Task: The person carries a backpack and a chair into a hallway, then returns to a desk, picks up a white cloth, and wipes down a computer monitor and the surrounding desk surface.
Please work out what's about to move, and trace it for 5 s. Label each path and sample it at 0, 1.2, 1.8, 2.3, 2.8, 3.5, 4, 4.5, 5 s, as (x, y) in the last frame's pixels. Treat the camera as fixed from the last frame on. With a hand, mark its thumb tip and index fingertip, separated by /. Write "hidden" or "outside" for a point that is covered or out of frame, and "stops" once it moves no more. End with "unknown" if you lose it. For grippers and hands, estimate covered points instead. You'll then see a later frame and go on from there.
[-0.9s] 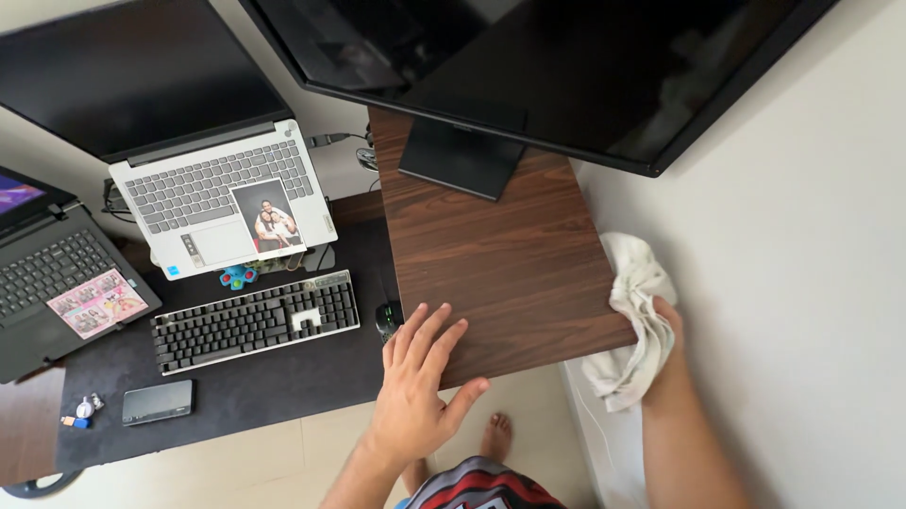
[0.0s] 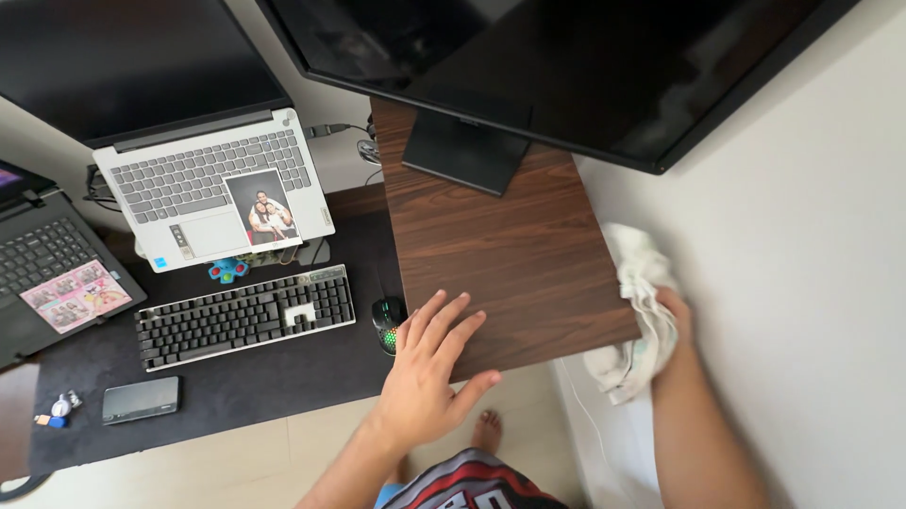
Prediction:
white cloth: (636, 311) (574, 137) (657, 167) (550, 123) (637, 213) (520, 205) (564, 231) (558, 252) (537, 257)
left hand: (496, 379)/(478, 317) (496, 374)/(481, 321) (478, 395)/(466, 346) (476, 407)/(464, 360) (470, 423)/(458, 376) (456, 437)/(445, 390) (454, 444)/(442, 397) (472, 444)/(466, 395) (469, 443)/(464, 394)
right hand: (650, 283)/(641, 264) (563, 171)/(560, 122) (592, 159)/(645, 131) (502, 136)/(535, 87) (582, 227)/(627, 192) (460, 246)/(486, 194) (537, 255)/(555, 218) (539, 287)/(552, 233) (522, 287)/(531, 245)

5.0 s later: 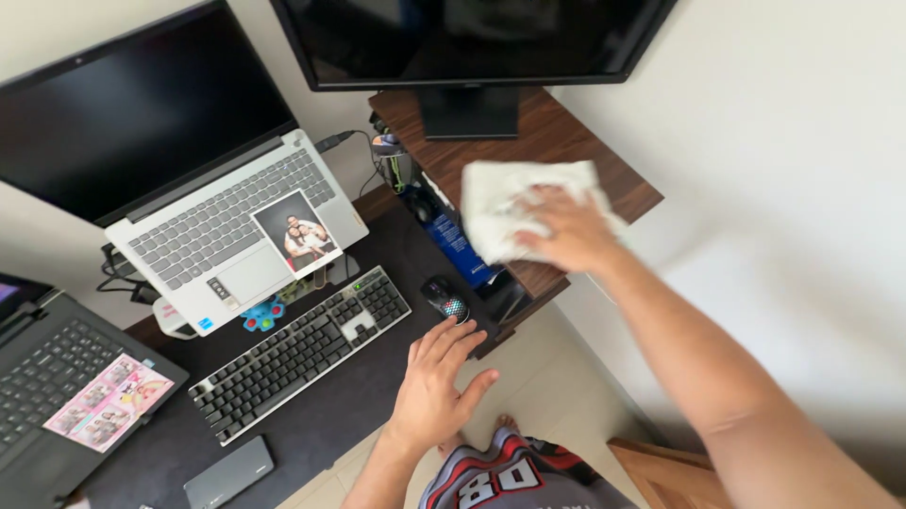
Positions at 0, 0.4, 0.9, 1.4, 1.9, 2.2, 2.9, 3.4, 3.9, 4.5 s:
white cloth: (528, 208) (491, 232) (566, 293) (493, 313) (514, 299) (519, 302) (523, 307) (514, 317) (498, 334) (604, 203)
left hand: (494, 376)/(481, 334) (490, 373)/(475, 325) (464, 377)/(447, 334) (465, 388)/(452, 347) (473, 392)/(463, 351) (482, 378)/(476, 341) (469, 332)/(474, 317) (458, 355)/(462, 328) (461, 364)/(464, 336) (481, 382)/(483, 349)
right hand: (519, 237)/(521, 199) (486, 272)/(493, 234) (571, 281)/(581, 269) (494, 317)/(507, 286) (517, 293)/(528, 280) (514, 302)/(518, 289) (541, 305)/(548, 294) (523, 314)/(525, 304) (510, 344)/(516, 330) (593, 233)/(606, 183)

